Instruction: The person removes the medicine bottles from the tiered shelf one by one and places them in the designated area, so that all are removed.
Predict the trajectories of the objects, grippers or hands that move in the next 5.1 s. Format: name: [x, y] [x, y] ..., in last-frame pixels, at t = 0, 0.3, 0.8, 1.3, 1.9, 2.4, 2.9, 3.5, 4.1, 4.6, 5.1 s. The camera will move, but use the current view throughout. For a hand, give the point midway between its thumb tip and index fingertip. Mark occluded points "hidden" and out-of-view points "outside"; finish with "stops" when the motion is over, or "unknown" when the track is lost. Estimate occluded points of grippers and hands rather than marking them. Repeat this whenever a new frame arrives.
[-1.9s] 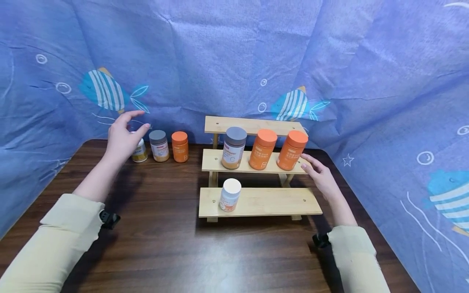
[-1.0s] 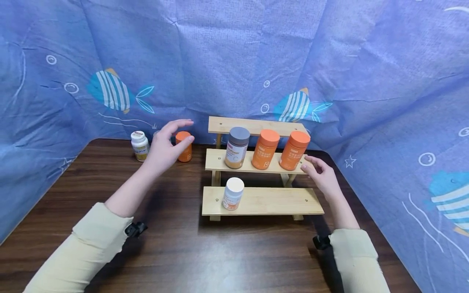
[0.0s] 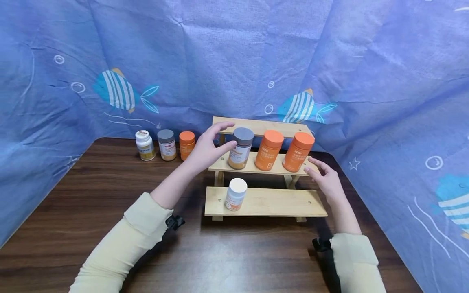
gray-capped medicine bottle: [240, 148] [240, 148] [240, 149] [240, 149] [234, 149] [220, 145] [206, 146] [193, 147] [190, 156] stops
left hand: [235, 132] [240, 131] [246, 134] [245, 134] [239, 134] [222, 130] [207, 132] [192, 136] [187, 144] [187, 149] [186, 149]

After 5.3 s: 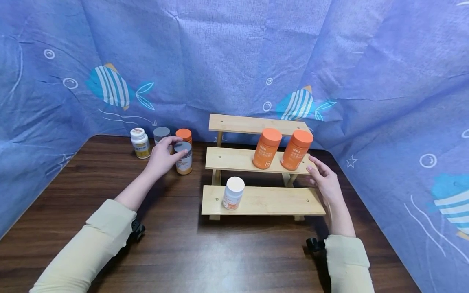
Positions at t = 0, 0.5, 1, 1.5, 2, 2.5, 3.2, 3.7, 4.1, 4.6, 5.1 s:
left hand: [183, 144] [187, 135] [198, 128] [216, 122] [238, 124] [257, 129] [267, 135] [269, 136] stops

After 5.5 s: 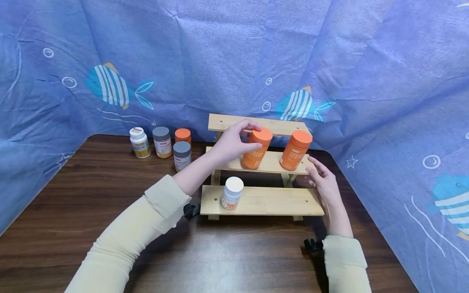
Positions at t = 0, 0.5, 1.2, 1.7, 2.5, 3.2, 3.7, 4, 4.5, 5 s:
orange medicine bottle: [256, 149] [247, 148] [234, 146] [221, 146] [189, 140] [166, 142] [159, 147] [160, 151] [160, 156] [162, 157]
left hand: [261, 137] [252, 134] [237, 132] [223, 132] [186, 125] [161, 130] [153, 136] [153, 142] [154, 147] [155, 149]

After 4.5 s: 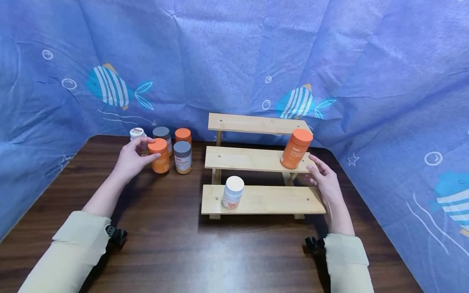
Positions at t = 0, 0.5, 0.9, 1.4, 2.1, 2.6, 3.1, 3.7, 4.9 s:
left hand: [154, 147] [155, 150] [156, 150] [155, 146] [170, 136] [189, 122] [221, 116] [260, 114] [301, 133]

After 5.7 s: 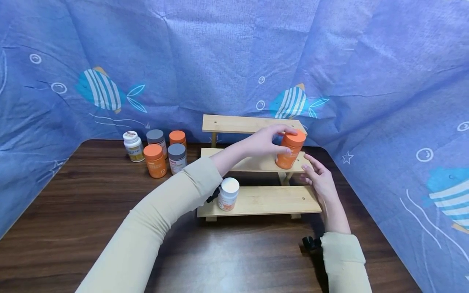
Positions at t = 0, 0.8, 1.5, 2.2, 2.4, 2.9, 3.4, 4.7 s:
orange medicine bottle: [290, 150] [288, 149] [279, 140] [267, 137] [265, 136] [254, 133] [237, 134] [180, 146]
left hand: [296, 142] [293, 139] [284, 129] [273, 126] [269, 125] [257, 121] [239, 122] [175, 136]

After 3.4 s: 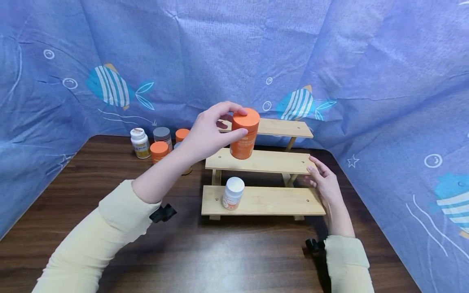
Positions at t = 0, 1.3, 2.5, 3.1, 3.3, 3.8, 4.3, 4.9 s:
orange medicine bottle: [244, 133] [188, 145] [141, 151] [132, 152] [132, 154] [134, 157] stops
left hand: [248, 122] [184, 134] [135, 145] [125, 146] [125, 146] [128, 149] stops

